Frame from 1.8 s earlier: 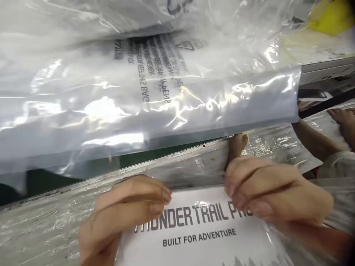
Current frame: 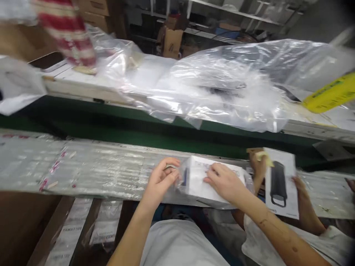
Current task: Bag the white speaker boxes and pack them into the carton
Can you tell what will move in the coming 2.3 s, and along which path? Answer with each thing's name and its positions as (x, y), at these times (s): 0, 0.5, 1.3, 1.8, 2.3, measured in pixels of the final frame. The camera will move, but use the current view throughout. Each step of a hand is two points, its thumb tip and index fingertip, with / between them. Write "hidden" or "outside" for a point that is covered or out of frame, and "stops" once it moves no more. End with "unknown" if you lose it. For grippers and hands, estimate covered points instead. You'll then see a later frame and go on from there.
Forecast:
white speaker box: (212, 181) (143, 217) (91, 245) (100, 248) outside
clear plastic bag: (208, 183) (142, 215) (92, 240) (104, 235) outside
left hand: (176, 171)/(177, 170) (117, 223)/(130, 214) outside outside outside

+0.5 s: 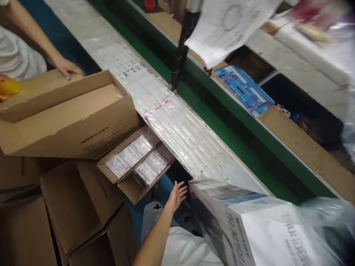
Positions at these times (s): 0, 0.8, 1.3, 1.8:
white speaker box: (226, 210) (145, 174) (146, 181) (129, 185)
clear plastic bag: (225, 207) (147, 172) (152, 175) (127, 188)
left hand: (175, 181)/(182, 182) (126, 187)/(124, 189) (132, 192)/(131, 191) (114, 209)/(117, 208)

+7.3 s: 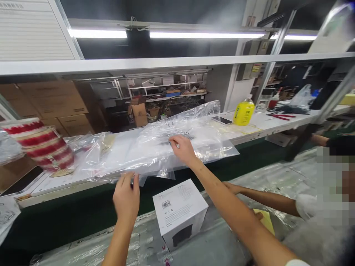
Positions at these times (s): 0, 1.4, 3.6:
clear plastic bag: (175, 148) outside outside
right hand: (172, 142)/(167, 142) outside outside

